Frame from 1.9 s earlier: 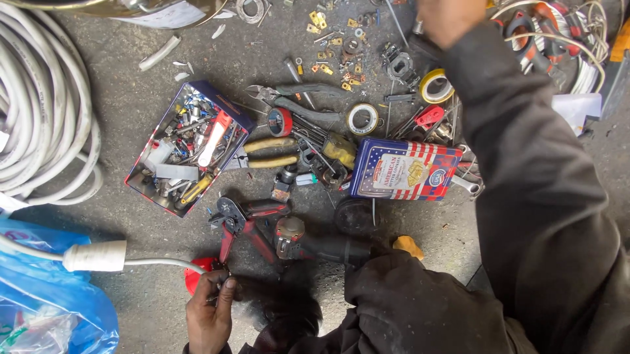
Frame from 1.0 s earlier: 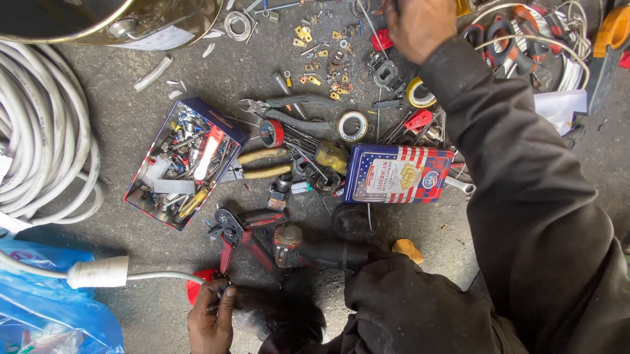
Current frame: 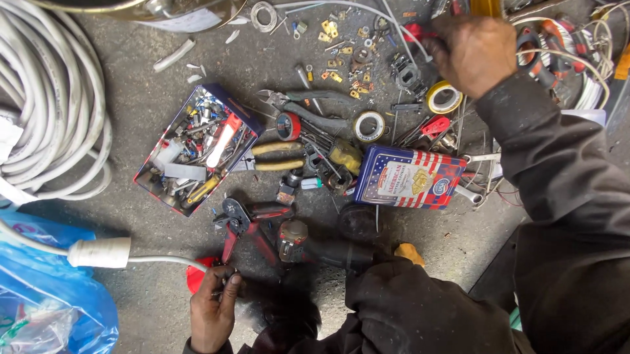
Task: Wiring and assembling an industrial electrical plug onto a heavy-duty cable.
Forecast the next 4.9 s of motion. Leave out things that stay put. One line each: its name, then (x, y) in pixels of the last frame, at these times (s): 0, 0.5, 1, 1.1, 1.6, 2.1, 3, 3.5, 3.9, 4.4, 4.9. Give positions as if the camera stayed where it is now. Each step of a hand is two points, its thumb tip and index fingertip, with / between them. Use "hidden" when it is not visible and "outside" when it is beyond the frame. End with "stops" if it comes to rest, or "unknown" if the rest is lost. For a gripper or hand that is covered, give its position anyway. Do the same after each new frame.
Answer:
grey cable with white plug housing: (99, 253) (96, 247) (86, 261) (89, 266) (91, 272) (102, 249) (102, 246) (91, 251) (102, 255) (96, 252) (94, 243)
left hand: (236, 280)/(234, 276) (234, 280)/(232, 278) (232, 289)/(230, 287) (234, 290)/(232, 289) (239, 294)/(236, 291) (237, 277)/(237, 272) (201, 284)/(200, 280) (201, 292)/(200, 288) (217, 295)/(216, 292) (218, 294)/(215, 290) (215, 290)/(213, 285)
right hand: (427, 46)/(431, 35) (391, 21)/(404, 5) unknown

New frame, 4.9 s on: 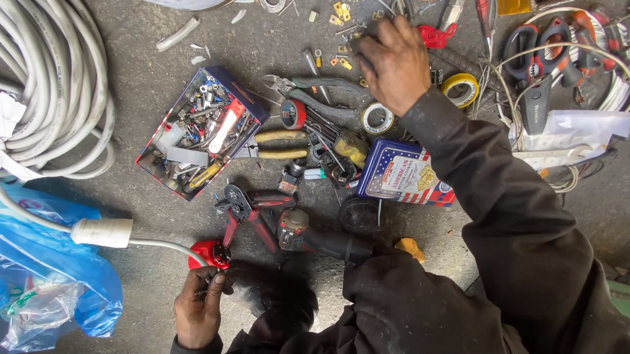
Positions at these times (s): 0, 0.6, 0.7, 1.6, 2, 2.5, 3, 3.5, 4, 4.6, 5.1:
grey cable with white plug housing: (102, 232) (101, 239) (104, 236) (113, 227) (121, 225) (117, 227) (123, 221) (122, 226) (124, 226) (130, 229) (139, 224)
American flag tin lid: (408, 175) (408, 175) (408, 175) (408, 175) (408, 175) (432, 220) (441, 215) stops
yellow tape roll: (460, 90) (460, 90) (460, 90) (460, 90) (460, 90) (460, 90) (460, 90) (460, 90) (425, 79) (433, 77) (433, 77)
grey square bracket with round hole: (435, 77) hidden hidden (414, 62) hidden hidden hidden hidden hidden hidden hidden
red plastic clamp piece: (452, 120) (452, 120) (452, 120) (452, 120) (452, 120) (452, 120) (440, 114) (450, 136) (445, 137) (461, 160) (480, 168)
left hand: (221, 278)/(219, 273) (222, 280)/(220, 276) (223, 280)/(221, 276) (226, 265)/(224, 262) (225, 267)/(223, 265) (224, 263)/(222, 262) (224, 262)/(222, 261) (223, 262)/(220, 261) (223, 261)/(221, 259) (226, 261)/(223, 259) (229, 257)/(226, 254)
right hand: (362, 61)/(362, 50) (318, 74)/(318, 61) (316, 72)/(322, 60) (418, 76)/(429, 46) (396, 118)/(412, 86) (427, 198)/(429, 177) (435, 116)/(436, 105) (457, 164)/(453, 154) (443, 98)/(451, 77) (453, 183)/(452, 169) (470, 157)/(478, 146)

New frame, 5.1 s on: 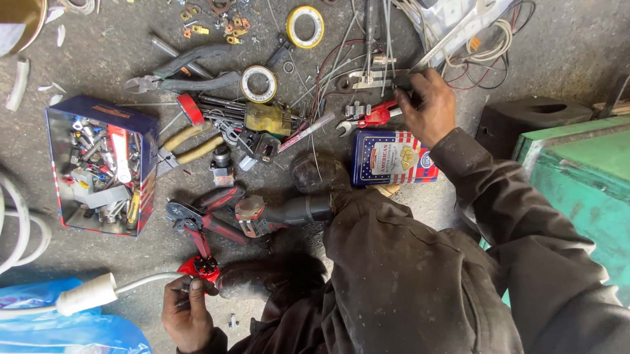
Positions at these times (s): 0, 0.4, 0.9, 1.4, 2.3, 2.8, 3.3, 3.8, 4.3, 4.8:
flat silver metal latch: (372, 80) (372, 80) (361, 101) (358, 88) (359, 104) stops
small cylindrical metal fitting: (382, 60) (382, 60) (382, 60) (382, 60) (382, 60) (377, 86) (371, 101) (346, 122) (344, 117) (356, 99)
right hand: (396, 95)/(400, 80) (371, 102)/(380, 90) (368, 92)/(386, 87) (371, 88)/(390, 48) (391, 76)/(395, 58) (379, 95)/(389, 85) (379, 105)/(376, 93) (353, 116)/(342, 91) (340, 136)/(340, 86) (341, 111)/(349, 70)

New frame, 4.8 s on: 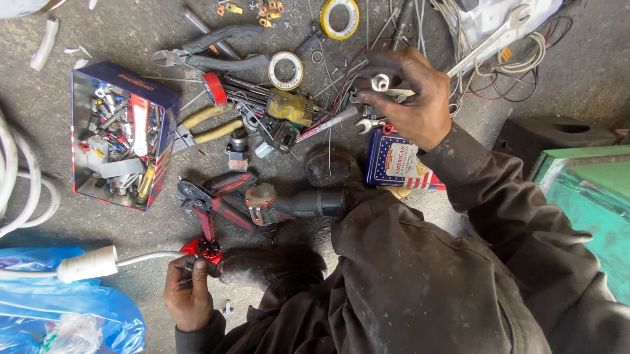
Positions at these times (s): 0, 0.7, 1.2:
small cylindrical metal fitting: (380, 83) (415, 75) (415, 75)
right hand: (363, 95)/(375, 53) (405, 11)/outside (407, 38)/(414, 23)

